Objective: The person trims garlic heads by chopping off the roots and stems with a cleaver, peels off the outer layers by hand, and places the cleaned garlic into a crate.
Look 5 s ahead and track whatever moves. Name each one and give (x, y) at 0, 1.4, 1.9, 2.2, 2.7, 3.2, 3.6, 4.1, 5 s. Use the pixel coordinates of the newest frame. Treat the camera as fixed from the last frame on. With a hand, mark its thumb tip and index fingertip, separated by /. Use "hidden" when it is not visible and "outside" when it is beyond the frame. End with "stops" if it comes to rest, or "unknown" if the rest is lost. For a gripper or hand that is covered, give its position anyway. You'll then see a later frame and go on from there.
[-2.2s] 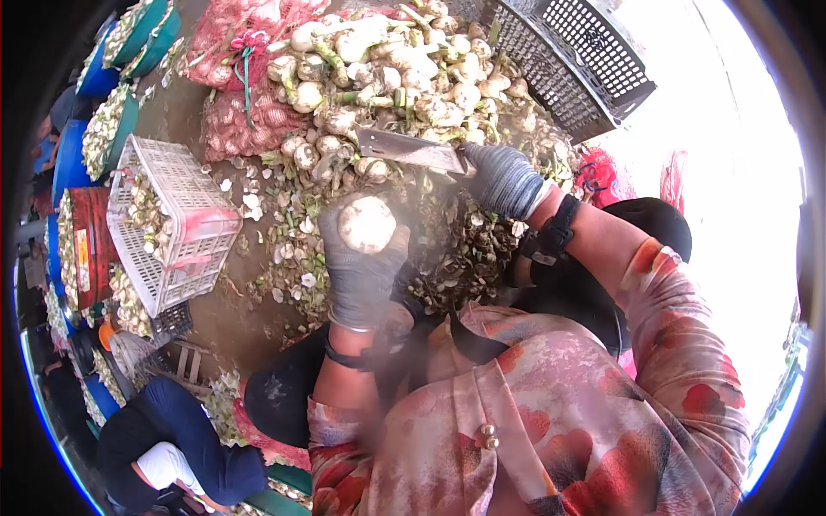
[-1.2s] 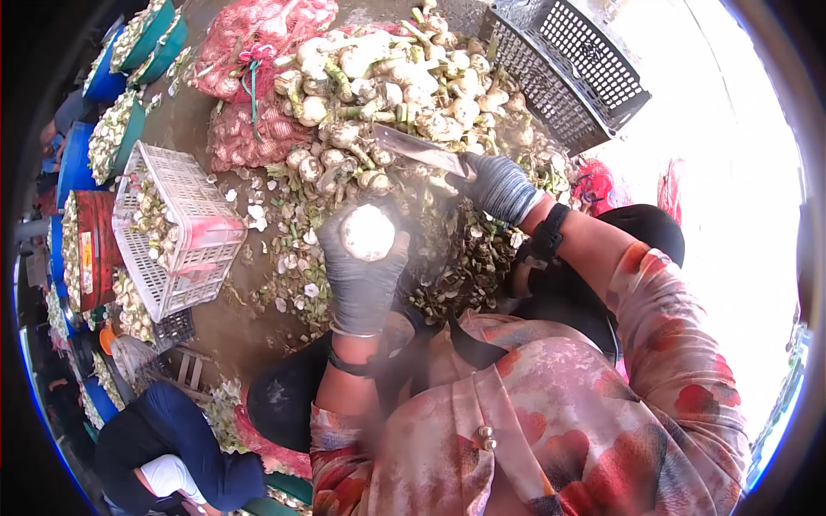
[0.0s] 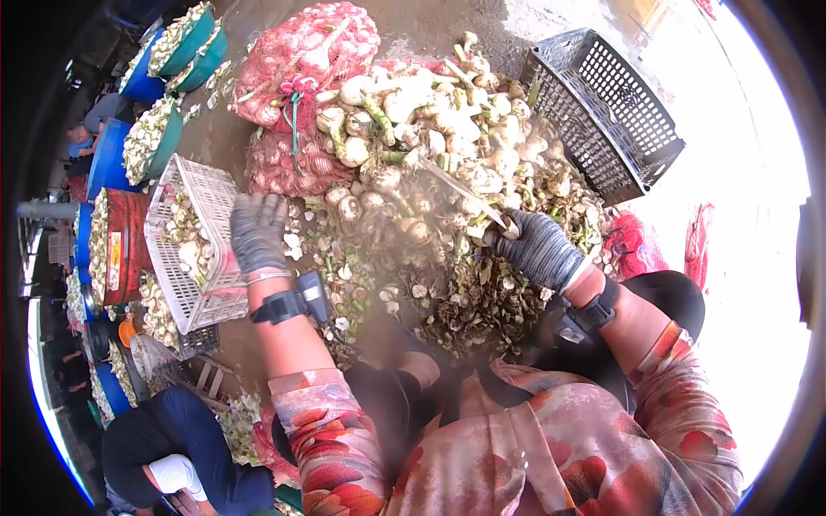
steel cleaver: (465, 193) (420, 244) (426, 314) (431, 240) (420, 320) (467, 198) (407, 292) (460, 239) (437, 212)
garlic head: hidden hidden (422, 280) (416, 284) (418, 273) (420, 286) (431, 304) (337, 279) hidden
left hand: (238, 202)/(245, 193) (415, 253)/(414, 234) (445, 315)/(424, 273) (448, 309)/(407, 264) (440, 299)/(417, 268) (459, 301)/(410, 262) (445, 289)/(428, 260) (310, 258)/(316, 253) (362, 219)/(347, 208)
right hand: (488, 238)/(502, 235) (479, 255)/(481, 233) (485, 284)/(475, 271) (483, 265)/(488, 248) (490, 307)/(480, 291) (474, 251)/(484, 251) (447, 320)/(446, 280) (493, 269)/(513, 261) (475, 245)/(486, 238)

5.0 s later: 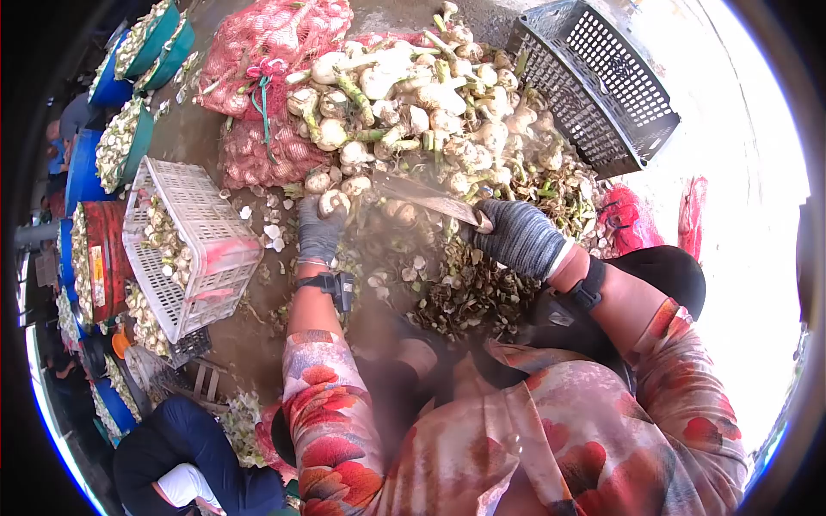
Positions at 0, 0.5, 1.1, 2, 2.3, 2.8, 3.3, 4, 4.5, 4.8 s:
steel cleaver: (426, 197) (396, 302) (462, 206) (447, 235) (438, 219) (443, 208) (401, 236) (464, 167) (419, 267) (453, 218)
garlic head: (334, 204) (392, 253) (416, 292) (413, 287) (264, 251) hidden hidden hidden hidden hidden
garlic head: (318, 182) (318, 182) (318, 182) (318, 182) (318, 182) (317, 180) (382, 195) (440, 266) (429, 282) (393, 269)
left hand: (344, 206)/(326, 195) (401, 279)/(398, 258) (445, 296)/(403, 261) (412, 273)/(407, 253) (228, 263)/(250, 232) (327, 179)/(304, 177) (375, 206)/(365, 184) (465, 282)/(424, 232) (439, 263)/(436, 242) (407, 265)/(392, 247)
right hand: (470, 232)/(482, 223) (477, 292)/(464, 275) (503, 233)/(503, 216) (493, 260)/(503, 249) (479, 250)/(496, 237) (476, 236)/(487, 226) (470, 244)/(468, 227) (477, 225)/(481, 229) (476, 281)/(477, 250) (499, 239)/(506, 229)

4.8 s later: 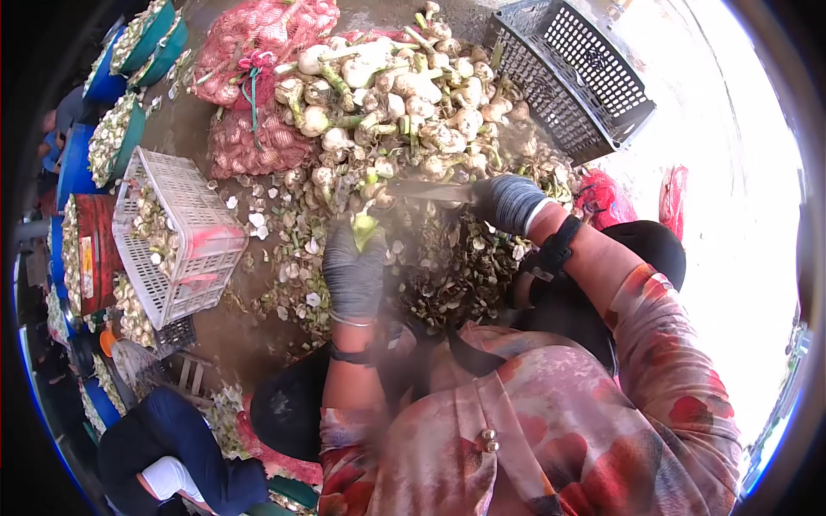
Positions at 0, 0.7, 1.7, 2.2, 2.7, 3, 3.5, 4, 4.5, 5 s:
steel cleaver: (426, 192) (440, 147) (468, 174) (443, 131) (398, 257) (415, 259) (393, 234) (391, 260) (424, 135) (413, 156)
garlic head: hidden hidden (407, 231) (407, 187) (403, 216) (407, 229) (397, 225) (387, 222) (149, 255) hidden
left hand: (379, 230)/(366, 214) (302, 171)/(291, 179) (395, 217)/(394, 196) (447, 222)/(424, 182) (415, 247)/(405, 219) (419, 267)/(418, 243) (429, 258)/(381, 208) (404, 238)/(372, 216) (173, 233)/(179, 222) (341, 171)/(321, 171)
right hand: (470, 211)/(478, 203) (454, 181)/(464, 179) (473, 200)/(479, 194) (440, 197)/(451, 213) (477, 245)/(465, 233) (476, 242)/(466, 223) (460, 238)/(456, 221) (462, 248)/(451, 235) (451, 179)/(465, 174) (441, 192)/(443, 178)

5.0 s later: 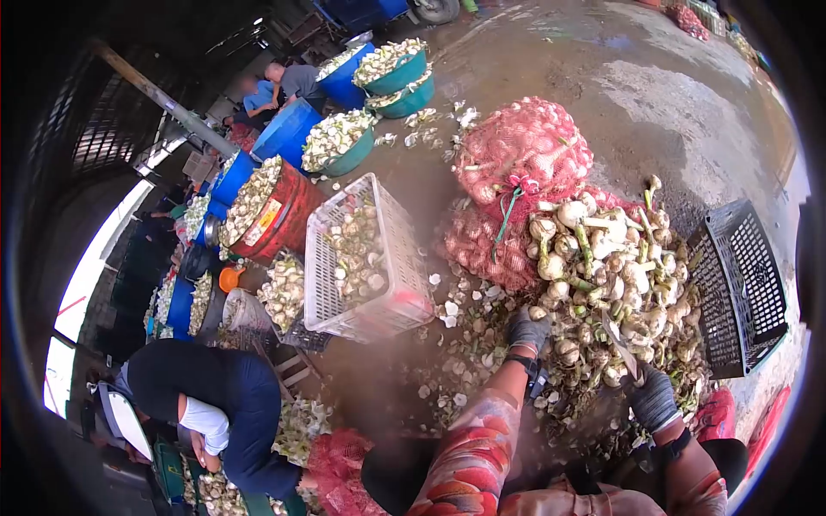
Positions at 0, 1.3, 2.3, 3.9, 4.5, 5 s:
steel cleaver: (619, 346) (551, 437) (577, 369) (581, 398) (643, 343) (601, 367)
garlic head: (537, 312) (571, 399) (292, 326) (575, 440) hidden hidden
left hand: (548, 315)/(530, 305) (543, 405)/(563, 390) (316, 335)/(301, 313) (586, 425)/(593, 409) (544, 331)/(540, 322) (576, 369)/(576, 352)
right hand: (625, 382)/(630, 371) (602, 442)/(601, 420) (595, 403)/(607, 392) (603, 431)/(610, 419) (636, 385)/(640, 387) (618, 401)/(628, 393)

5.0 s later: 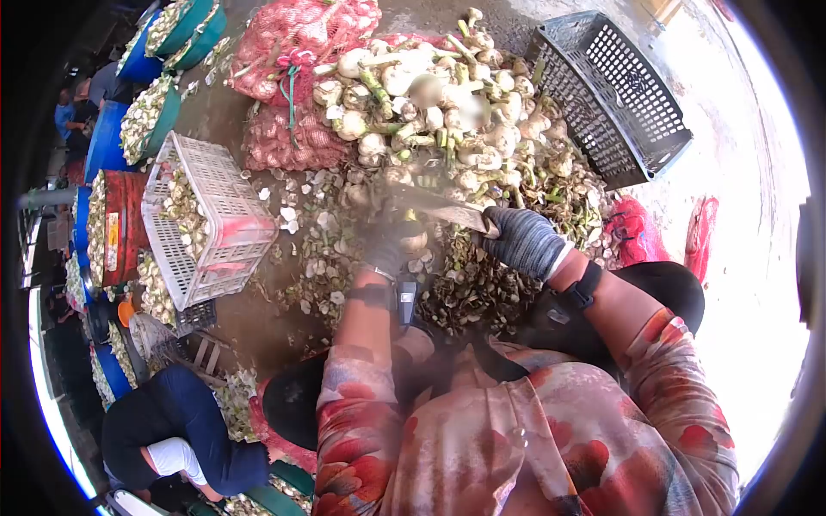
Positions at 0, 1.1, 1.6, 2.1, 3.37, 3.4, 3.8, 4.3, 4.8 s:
steel cleaver: (436, 206) (420, 202) (410, 301) (432, 230) (409, 324) (410, 325) (460, 190) (488, 125) (436, 229)
garlic head: (412, 237) (405, 240) (419, 255) (403, 268) (414, 265) (416, 266) (414, 294) (207, 240) hidden
left hand: (419, 219)/(414, 201) (406, 249)/(428, 216) (424, 280)/(417, 241) (436, 300)/(410, 249) (414, 313)/(399, 279) (414, 313)/(399, 280) (431, 313)/(417, 273) (371, 206)/(364, 191) (411, 214)/(411, 202)
right hand: (476, 238)/(488, 226) (447, 258)/(453, 235) (485, 288)/(471, 271) (492, 244)/(491, 231) (478, 302)/(456, 282) (476, 300)/(455, 279) (500, 220)/(503, 209) (504, 187)/(519, 183) (490, 244)/(491, 232)

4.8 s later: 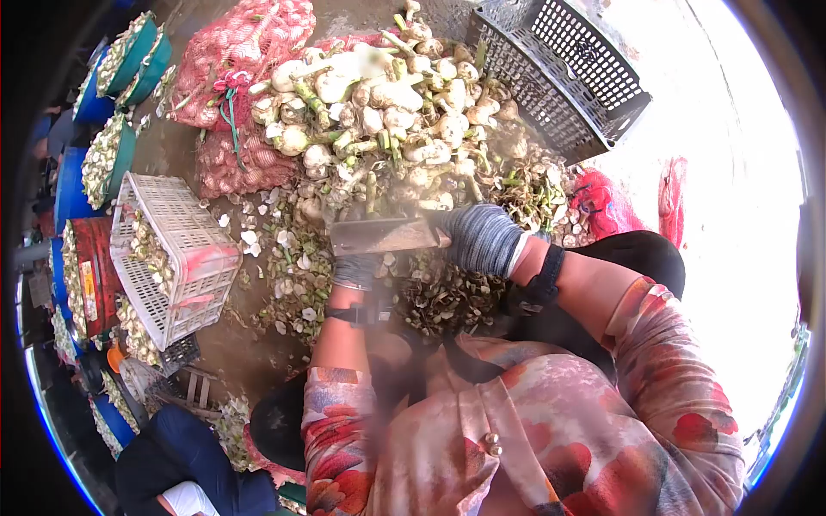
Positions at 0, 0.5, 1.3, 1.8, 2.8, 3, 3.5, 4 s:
steel cleaver: (385, 236) (350, 185) (366, 199) (359, 170) (362, 294) (395, 202) (396, 149) (391, 166)
garlic head: hidden hidden (308, 269) (325, 274) (332, 273) (341, 304) hidden hidden
garlic head: hidden hidden hidden hidden hidden hidden (343, 223) (360, 231)
left hand: (364, 221)/(363, 209) (383, 262)/(383, 250) (339, 286)/(322, 271) (345, 294)/(315, 248) (366, 293)/(361, 270) (361, 300)/(324, 272) (324, 238)/(315, 223) (373, 242)/(345, 223)
right hand: (443, 243)/(443, 230) (383, 242)/(399, 224) (376, 248)/(394, 242) (371, 250)/(378, 255) (431, 273)/(409, 255) (441, 216)/(446, 207) (419, 196)/(437, 188) (429, 216)/(442, 206)

